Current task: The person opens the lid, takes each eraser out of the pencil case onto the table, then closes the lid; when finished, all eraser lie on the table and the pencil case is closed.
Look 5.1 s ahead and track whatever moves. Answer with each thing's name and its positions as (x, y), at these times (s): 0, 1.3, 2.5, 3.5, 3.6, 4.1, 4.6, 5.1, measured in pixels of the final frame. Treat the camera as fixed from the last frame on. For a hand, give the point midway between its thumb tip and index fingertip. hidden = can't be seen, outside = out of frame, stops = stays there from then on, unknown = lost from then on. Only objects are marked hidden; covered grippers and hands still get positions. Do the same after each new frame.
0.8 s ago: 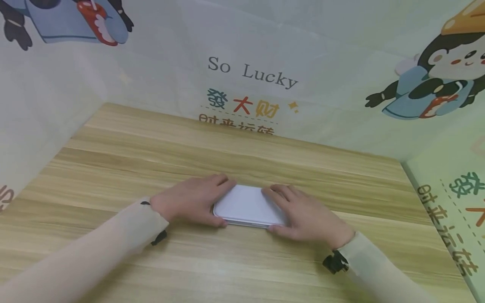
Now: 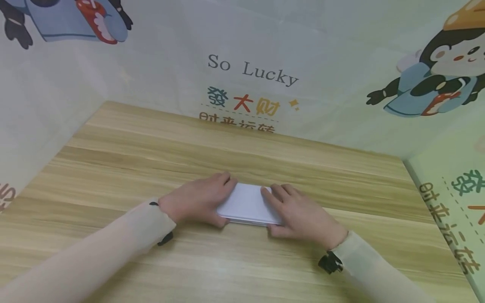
white pencil case lid: (252, 203) (250, 202) (258, 197) (264, 172) (264, 171) (263, 168) (261, 170) (260, 172)
left hand: (226, 199) (227, 200) (225, 202) (219, 189) stops
right hand: (258, 204) (255, 203) (277, 203) (296, 170) (297, 168) (292, 164) (290, 166) (287, 168)

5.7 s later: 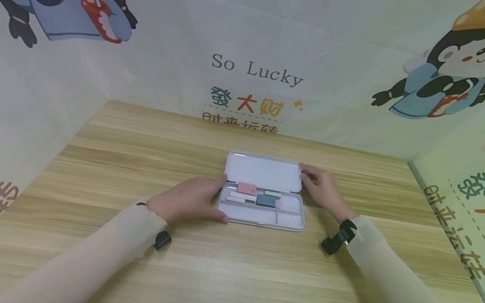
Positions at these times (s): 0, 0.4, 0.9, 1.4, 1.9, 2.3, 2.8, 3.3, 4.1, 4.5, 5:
coral pink eraser: (247, 189) (247, 189) (247, 189) (247, 189) (246, 191) (247, 190) (250, 189) (253, 186) (288, 168) (310, 160) (319, 168)
right hand: (291, 168) (294, 165) (262, 179) (244, 184) (240, 185) (241, 186) (242, 186) (246, 184) (281, 167) (302, 160) (309, 166)

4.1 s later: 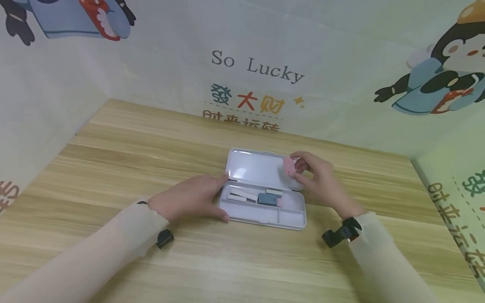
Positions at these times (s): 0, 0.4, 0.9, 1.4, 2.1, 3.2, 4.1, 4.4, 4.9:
coral pink eraser: (289, 166) (312, 158) (320, 166) (322, 167) (322, 168) hidden (323, 168) stops
right hand: (282, 165) (304, 157) (310, 164) (311, 165) (311, 166) (301, 163) (258, 194) stops

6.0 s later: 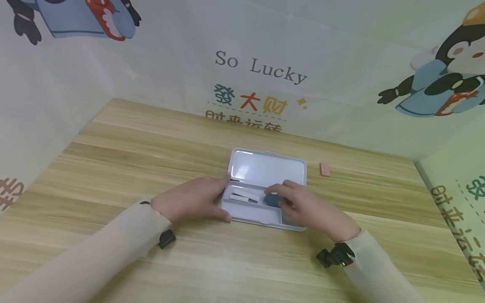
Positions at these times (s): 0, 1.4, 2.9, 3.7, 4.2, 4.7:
blue eraser: (272, 200) (294, 184) (351, 174) stops
right hand: (266, 196) (287, 182) (338, 173) (338, 173) (339, 174) (344, 169)

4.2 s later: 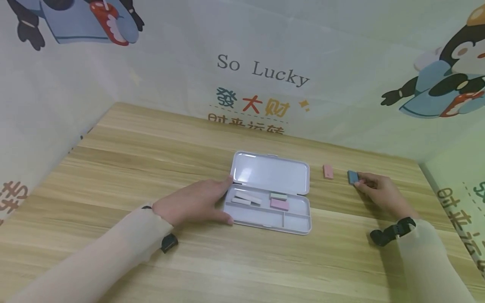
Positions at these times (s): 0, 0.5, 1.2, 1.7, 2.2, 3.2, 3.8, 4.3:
pale green eraser: (279, 196) (279, 196) (279, 196) hidden hidden (279, 198) (282, 195) (300, 189)
right hand: (343, 176) (347, 171) (281, 186) (267, 197) (266, 196) (270, 196) (274, 194) (293, 186)

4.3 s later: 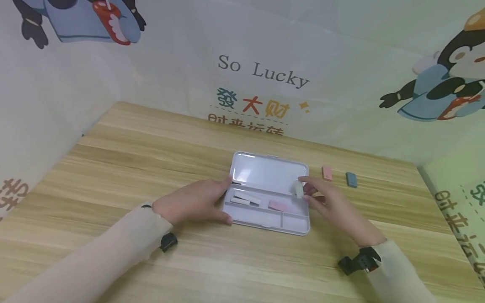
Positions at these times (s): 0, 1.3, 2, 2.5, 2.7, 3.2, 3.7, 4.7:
pale green eraser: (299, 189) (380, 185) stops
right hand: (292, 187) (365, 183) (366, 184) (366, 184) (367, 185) (369, 184) (370, 180) (276, 198)

